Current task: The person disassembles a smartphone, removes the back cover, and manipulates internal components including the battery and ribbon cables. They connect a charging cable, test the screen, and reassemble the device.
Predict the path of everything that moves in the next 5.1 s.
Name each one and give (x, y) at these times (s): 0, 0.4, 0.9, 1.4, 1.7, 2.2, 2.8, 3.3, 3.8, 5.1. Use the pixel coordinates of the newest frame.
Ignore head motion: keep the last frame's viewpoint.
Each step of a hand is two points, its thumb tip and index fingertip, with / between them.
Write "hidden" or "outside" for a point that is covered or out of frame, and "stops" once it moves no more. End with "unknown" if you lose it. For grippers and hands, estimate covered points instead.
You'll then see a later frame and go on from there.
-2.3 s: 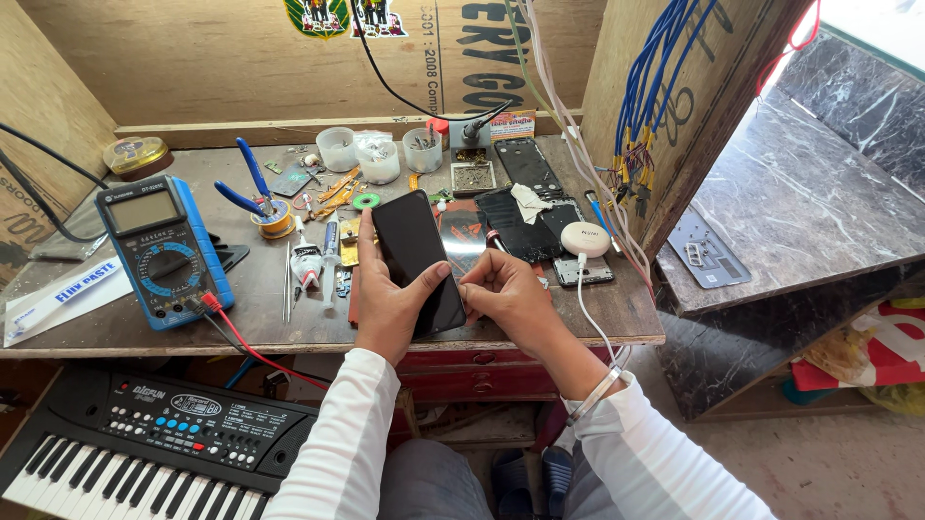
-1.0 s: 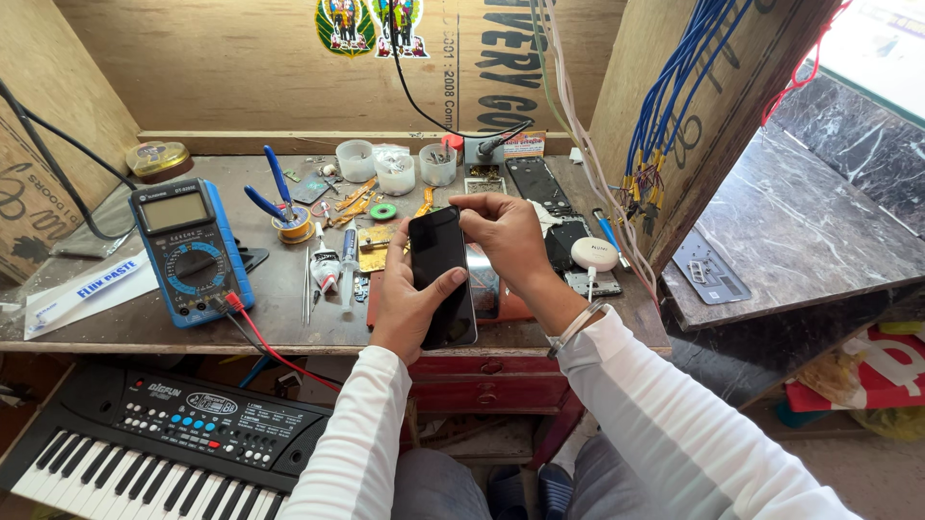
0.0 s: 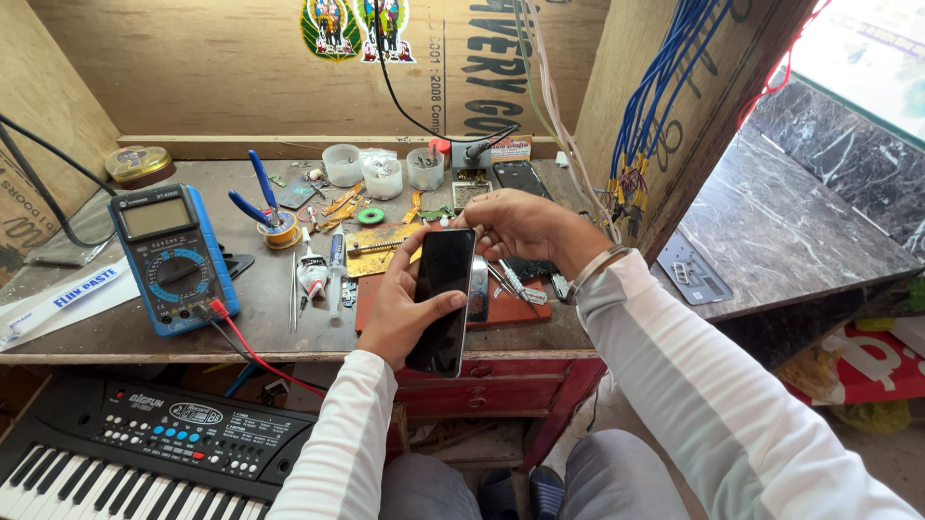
black smartphone: (441, 298) (445, 299) (458, 307) (470, 298) (483, 234) (467, 268) (465, 262) (468, 272) (477, 278) (508, 313)
left hand: (472, 294)/(437, 217) (476, 300)/(451, 219) (489, 310)/(466, 223) (472, 287)/(449, 221) (473, 279)/(412, 217) (492, 300)/(450, 225) (490, 301)/(450, 222) (486, 311)/(454, 234) (487, 316)/(462, 241) (503, 336)/(490, 256)
right hand: (448, 215)/(442, 224) (461, 221)/(438, 226) (459, 230)/(457, 236) (487, 247)/(491, 204) (502, 236)/(527, 192) (481, 290)/(494, 231) (498, 268)/(489, 231) (496, 277)/(473, 236) (494, 261)/(485, 245) (489, 279)/(492, 270)

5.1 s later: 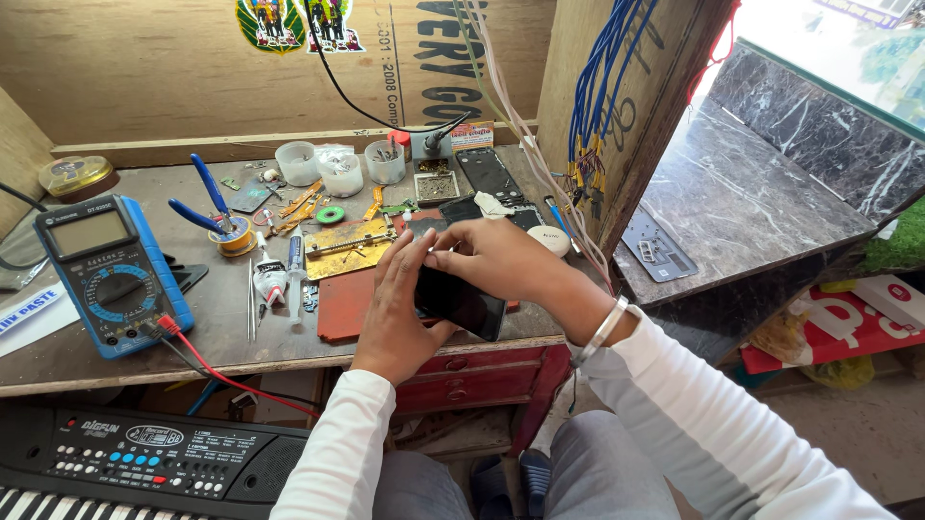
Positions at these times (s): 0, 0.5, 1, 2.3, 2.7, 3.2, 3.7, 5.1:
black smartphone: (457, 299) (426, 239) (390, 263) (411, 256) (410, 248) (401, 248) (391, 245) (385, 250)
left hand: (454, 325)/(429, 233) (424, 279)/(356, 211) (388, 247)/(330, 219) (416, 247)/(343, 224) (439, 257)/(395, 215) (435, 261)/(362, 218) (436, 272)/(352, 211) (431, 281)/(346, 212)
right hand: (431, 260)/(437, 250) (447, 253)/(447, 222) (456, 259)/(451, 226) (470, 270)/(482, 253) (455, 288)/(471, 268) (456, 289)/(466, 253) (417, 242)/(427, 195) (403, 237)/(408, 188)

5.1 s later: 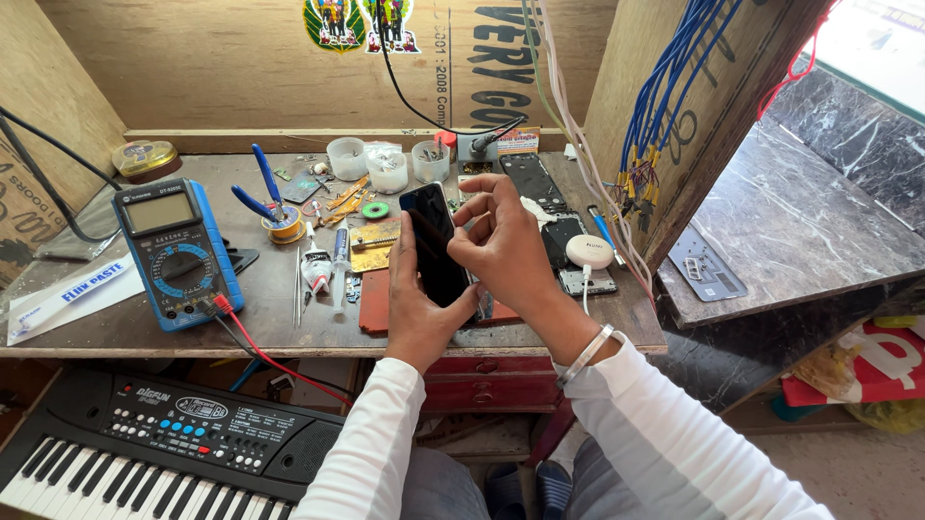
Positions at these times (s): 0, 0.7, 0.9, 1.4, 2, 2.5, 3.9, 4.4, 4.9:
black smartphone: (438, 251) (438, 245) (440, 244) (437, 245) (444, 252) (444, 254) (422, 244) (421, 230) (424, 227)
left hand: (482, 287)/(400, 209) (478, 283)/(403, 203) (479, 285)/(405, 200) (475, 285)/(400, 198) (476, 293)/(417, 200) (472, 293)/(421, 201) (445, 276)/(386, 192) (433, 253)/(385, 194) (439, 250)/(392, 193)
right hand: (458, 239)/(467, 189) (451, 197)/(437, 168) (450, 191)/(440, 171) (444, 175)/(437, 176) (447, 178)/(447, 181) (433, 178)/(430, 197) (410, 152)/(410, 168) (445, 281)/(443, 253) (454, 288)/(447, 264)

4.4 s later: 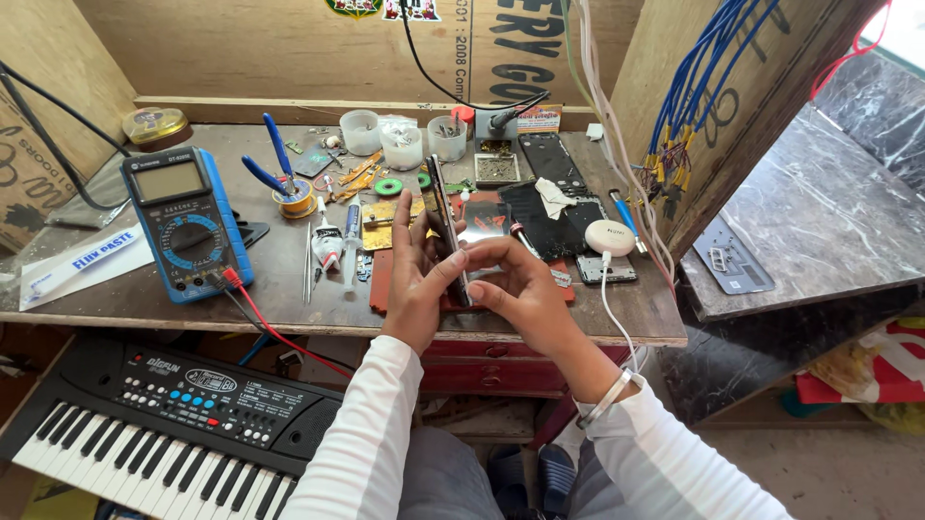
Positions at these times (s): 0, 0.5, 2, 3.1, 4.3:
black smartphone: (447, 231) (449, 227) (432, 223) (449, 249) (435, 247)
silver phone midframe: (452, 231) (459, 227) (442, 223) (450, 248) (435, 245)
left hand: (458, 257)/(407, 189) (465, 253)/(415, 188) (431, 241)/(435, 194) (412, 250)/(467, 222) (394, 236)/(433, 220)
right hand: (471, 288)/(469, 256) (480, 294)/(473, 267) (485, 294)/(481, 260) (475, 197)/(488, 179) (445, 214)/(450, 224)

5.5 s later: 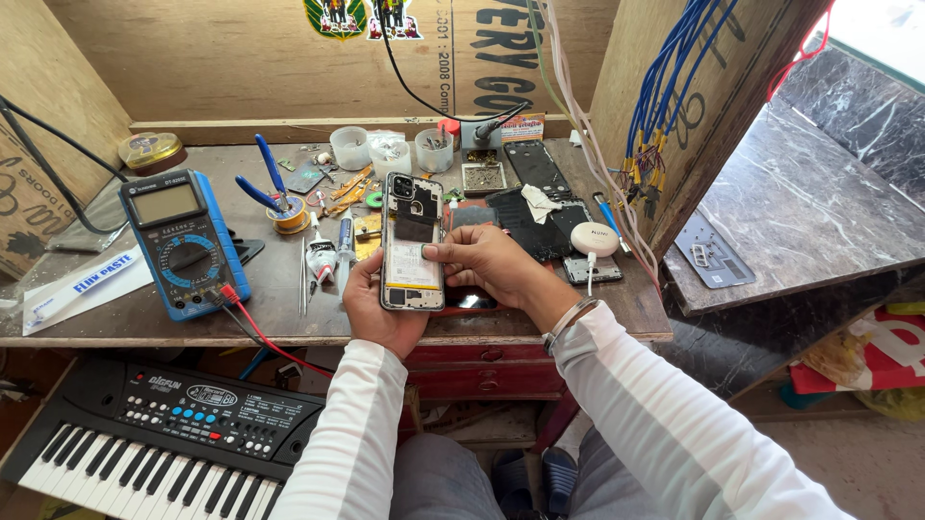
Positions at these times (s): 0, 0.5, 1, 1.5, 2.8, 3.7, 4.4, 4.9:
black smartphone: (413, 243) (413, 242) (411, 243) (410, 243) (408, 237) (387, 244) (389, 254) (405, 263)
silver phone midframe: (413, 241) (413, 240) (411, 243) (410, 243) (411, 236) (418, 247) (462, 238) (483, 247)
left hand: (375, 238)/(411, 219) (373, 237)/(411, 221) (371, 238)/(407, 220) (369, 239)/(406, 221) (377, 235)/(400, 216) (363, 241)/(391, 209) (362, 248)/(370, 214) (400, 261)/(386, 221)
right hand: (426, 246)/(437, 252) (423, 244)/(434, 255) (424, 245)/(435, 254) (423, 264)/(432, 255) (426, 254)/(436, 242) (390, 280)/(401, 279) (480, 266)/(476, 259) (525, 268)/(514, 263)

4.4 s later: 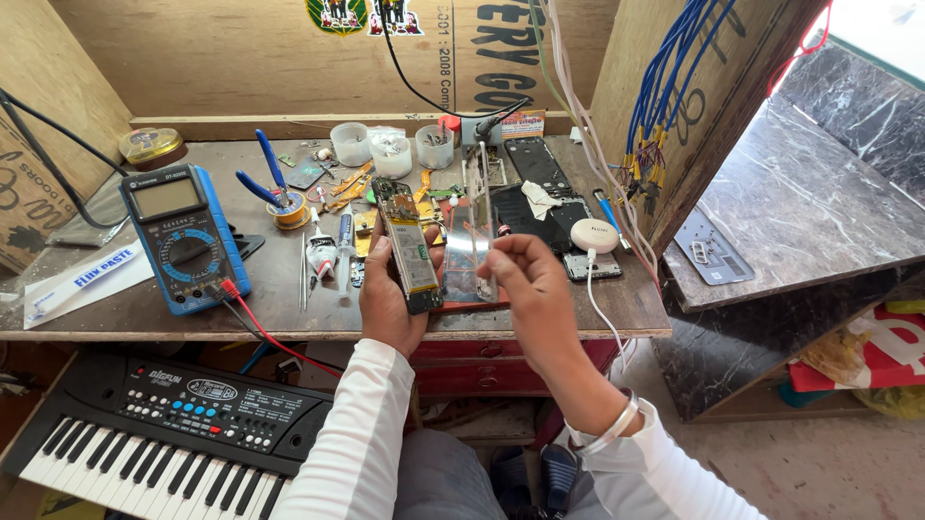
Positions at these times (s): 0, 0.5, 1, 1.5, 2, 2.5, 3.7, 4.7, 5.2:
black smartphone: (406, 244) (422, 253) (448, 249) (449, 248) (450, 249) (450, 249) (438, 253) (407, 262) (389, 266)
silver phone midframe: (480, 228) (498, 238) (500, 247) (502, 244) (499, 245) (499, 245) (485, 254) (534, 296) (801, 259)
left hand: (381, 238)/(387, 206) (419, 251)/(403, 212) (445, 252)/(419, 212) (447, 249)/(420, 210) (449, 255)/(430, 218) (450, 255)/(431, 218) (438, 259)/(421, 220) (395, 262)/(391, 232) (376, 266)/(376, 235)
right hand: (498, 255)/(492, 250) (540, 258)/(528, 254) (548, 265)/(537, 261) (552, 263)/(541, 259) (550, 263)/(538, 259) (549, 262)/(539, 259) (522, 267)/(509, 267) (573, 306)/(560, 299) (849, 270)/(841, 263)

